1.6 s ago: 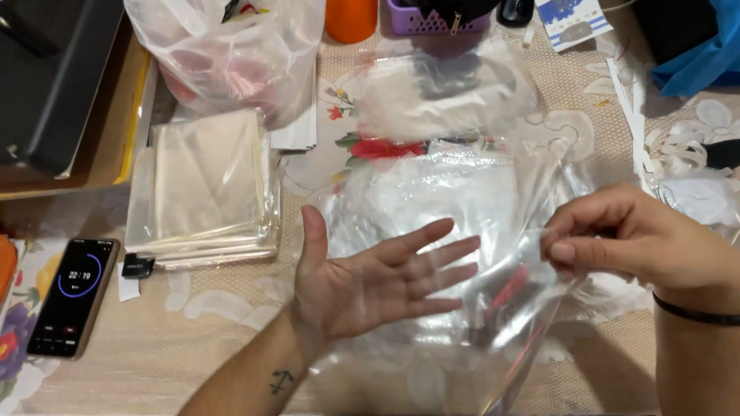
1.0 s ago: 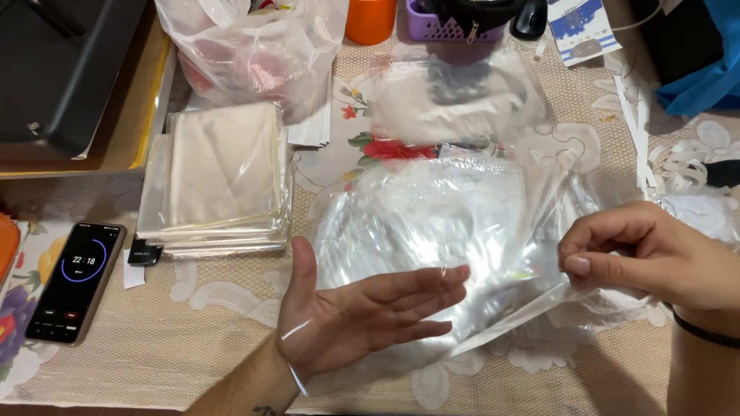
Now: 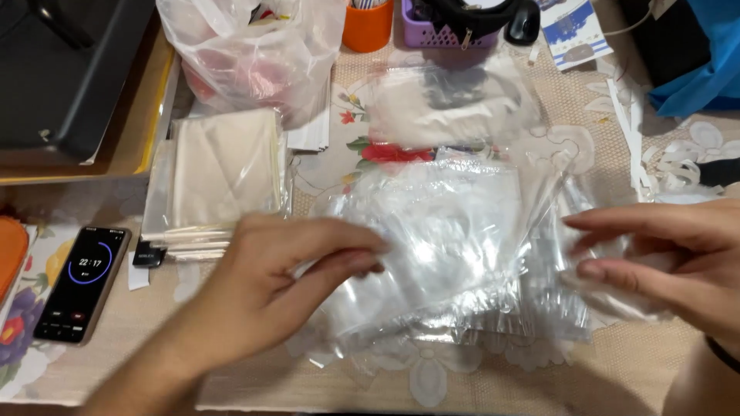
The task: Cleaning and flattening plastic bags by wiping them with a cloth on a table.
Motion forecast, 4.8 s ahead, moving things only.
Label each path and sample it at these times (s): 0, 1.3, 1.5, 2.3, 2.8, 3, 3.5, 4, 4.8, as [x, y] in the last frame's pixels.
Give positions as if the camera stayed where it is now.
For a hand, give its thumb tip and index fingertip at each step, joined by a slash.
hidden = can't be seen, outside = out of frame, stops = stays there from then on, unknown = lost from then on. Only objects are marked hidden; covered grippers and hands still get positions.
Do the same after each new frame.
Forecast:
white wiping cloth: [615, 291] [544, 132] [577, 56] [539, 80] [523, 90] [461, 68] [472, 65] [432, 97] [515, 133]
clear plastic bag: [445, 277] [441, 129] [466, 84] [443, 109] [456, 111] [458, 107] [458, 112] [459, 110] [461, 105]
left hand: [372, 265]/[387, 248] [375, 66]/[379, 60] [362, 49]/[393, 21] [410, 136]/[407, 124] [402, 142]/[406, 128] [403, 141]/[407, 128] [402, 142]/[405, 128] [403, 142]/[407, 127] [399, 125]/[399, 112]
right hand: [587, 274]/[569, 222] [524, 102]/[524, 111] [579, 8]/[585, 16] [497, 64]/[491, 59] [474, 119]/[466, 100] [435, 113]/[425, 96] [472, 97]/[455, 69] [427, 131]/[407, 111] [526, 150]/[490, 133]

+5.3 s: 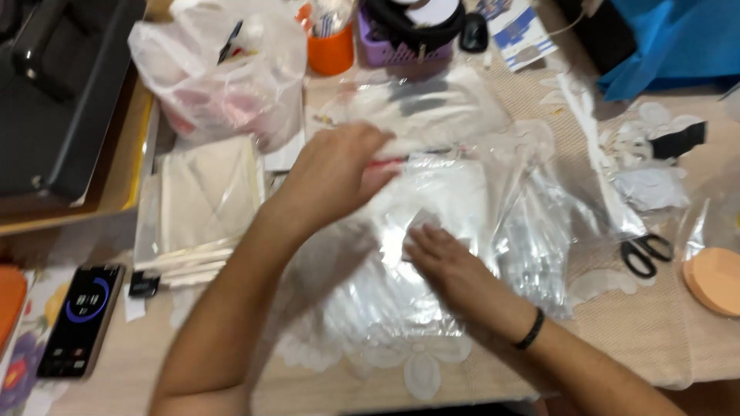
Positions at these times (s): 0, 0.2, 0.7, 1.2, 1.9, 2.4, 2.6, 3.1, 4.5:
white wiping cloth: [421, 229] [450, 222] [390, 238] [306, 309] [348, 252] [463, 235] [330, 302] [473, 177] [471, 204]
clear plastic bag: [387, 257] [387, 257] [387, 257] [387, 257] [387, 257] [387, 257] [387, 257] [387, 257] [386, 293]
left hand: [395, 171]/[390, 141] [343, 346]/[337, 324] [334, 393]/[341, 335] [336, 400]/[338, 343] [309, 300]/[318, 255] [330, 314]/[326, 263] [348, 340]/[316, 274] [349, 376]/[327, 295] outside/[328, 375]
right hand: [426, 267]/[403, 249] [456, 270]/[422, 238] [395, 267]/[377, 238] [329, 331]/[296, 317] [371, 280]/[339, 258] [471, 262]/[459, 229] [358, 340]/[330, 294] [453, 176]/[463, 193] [476, 221]/[468, 199]

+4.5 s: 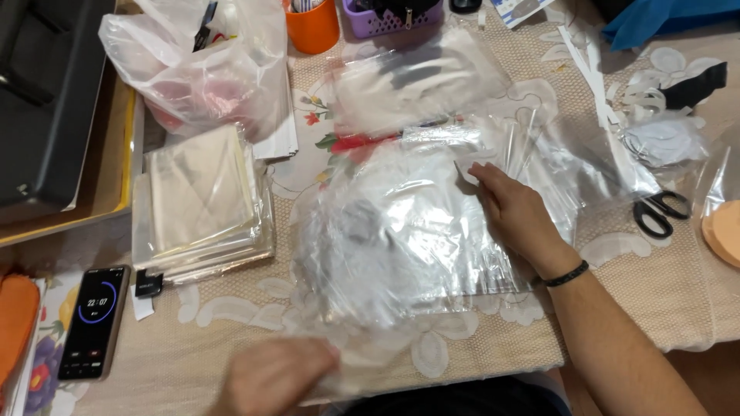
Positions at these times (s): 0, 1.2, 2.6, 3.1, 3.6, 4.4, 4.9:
white wiping cloth: [474, 173] [536, 134] [417, 49] [376, 112] [538, 105] [427, 230] [443, 183]
clear plastic bag: [387, 272] [420, 86] [412, 89] [413, 80] stops
left hand: [322, 409]/[332, 358] [355, 75]/[331, 55] [367, 119]/[355, 95] [362, 117]/[355, 90] [359, 99]/[342, 70] [366, 349]/[358, 310] [364, 374]/[360, 305]
right hand: [480, 191]/[471, 169] [535, 156]/[530, 133] [426, 76]/[414, 53] [396, 133]/[378, 104] [553, 117]/[544, 91] [447, 274]/[430, 235] [428, 171]/[416, 201]

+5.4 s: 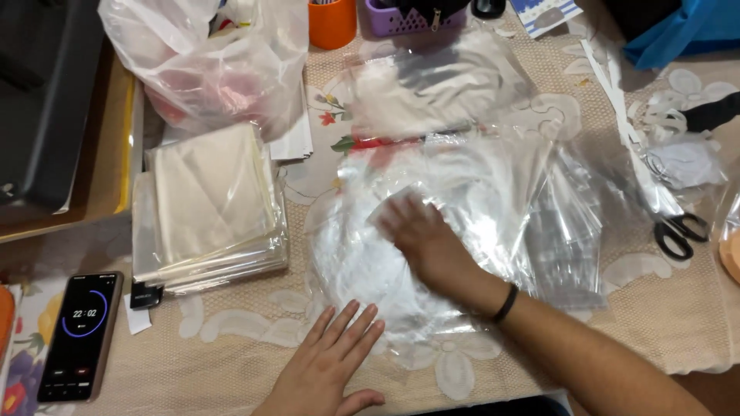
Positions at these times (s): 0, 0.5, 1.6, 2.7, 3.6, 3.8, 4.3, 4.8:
white wiping cloth: [395, 210] [401, 284] hidden [507, 247] [510, 240] [509, 240] [509, 260] [551, 243]
clear plastic bag: [410, 243] [410, 243] [410, 243] [410, 243] [416, 245] [417, 247] [426, 245] [475, 101]
left hand: [388, 400]/[383, 324] [383, 402]/[381, 327] [471, 240]/[471, 207] [357, 338]/[394, 313] [386, 309]/[383, 305] [395, 314]/[376, 298] [391, 241]/[403, 237] [384, 39]/[402, 38]
right hand: [414, 241]/[378, 218] [413, 313]/[393, 279] [335, 334]/[335, 338] [535, 256]/[512, 227] [534, 237]/[515, 214] [534, 239]/[514, 215] [538, 245]/[517, 225] [575, 234]/[546, 216]

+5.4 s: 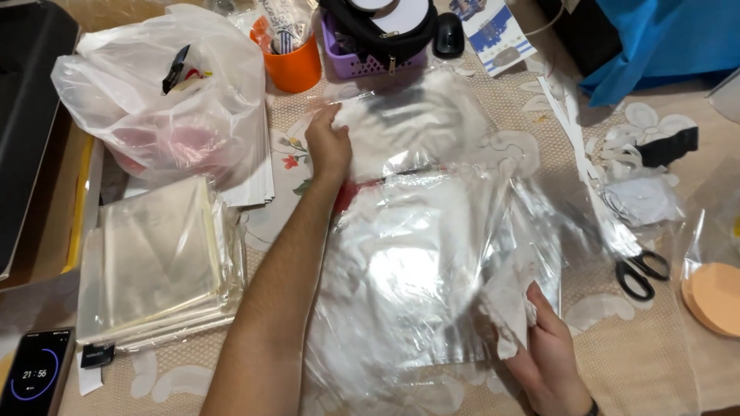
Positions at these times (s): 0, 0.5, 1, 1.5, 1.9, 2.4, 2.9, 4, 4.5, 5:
white wiping cloth: [509, 300] [364, 120] [446, 87] [365, 105] [416, 102] [492, 108] [347, 112] [508, 109] [560, 232] [341, 356]
clear plastic bag: [410, 129] [396, 131] [391, 134] [399, 132] stops
left hand: [340, 130]/[338, 102] [370, 163]/[361, 137] [365, 167]/[352, 140] [366, 167]/[351, 140] [354, 159]/[351, 138] [352, 167]/[339, 126] [360, 174]/[319, 116] [351, 172]/[320, 111] [382, 132]/[378, 111] outside/[336, 382]
right hand: [531, 286]/[498, 273] [372, 130]/[361, 116] [439, 104]/[440, 82] [370, 141]/[349, 107] [406, 97]/[407, 88] [490, 136]/[487, 105] [343, 132]/[328, 114] [522, 108]/[528, 95] [596, 239]/[567, 216] [391, 378]/[336, 355]

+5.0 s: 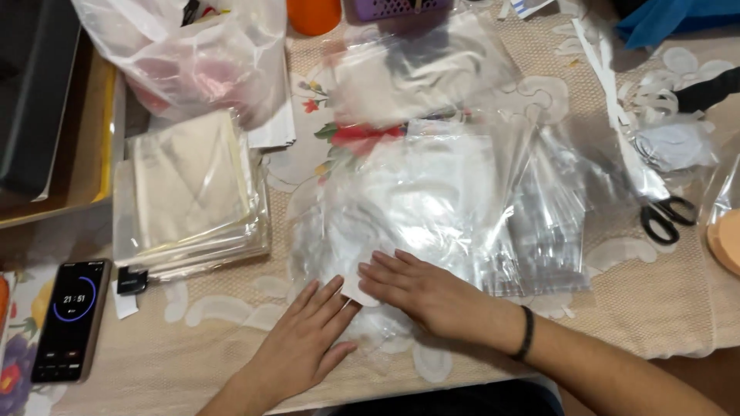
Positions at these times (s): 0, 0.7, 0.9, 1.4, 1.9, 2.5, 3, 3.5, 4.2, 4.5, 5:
white wiping cloth: [363, 284] [401, 236] [478, 172] [425, 165] [428, 212] [383, 287] [347, 346] [379, 376] [389, 302] [502, 212] [422, 223]
left hand: [357, 345]/[358, 309] [364, 347]/[365, 301] [363, 356]/[364, 300] [365, 361]/[365, 298] [451, 217]/[441, 175] [466, 230]/[442, 204] [473, 233]/[444, 193] [475, 231]/[437, 208] [342, 336]/[369, 307] [338, 336]/[369, 307] [341, 343]/[368, 321]
right hand: [411, 307]/[359, 282] [424, 267]/[410, 234] [475, 200]/[480, 170] [428, 183]/[410, 161] [417, 255]/[414, 218] [312, 334]/[304, 332] [368, 364]/[341, 334] [403, 401]/[366, 374] [404, 332]/[381, 296] [519, 244]/[486, 211] [436, 255]/[408, 219]

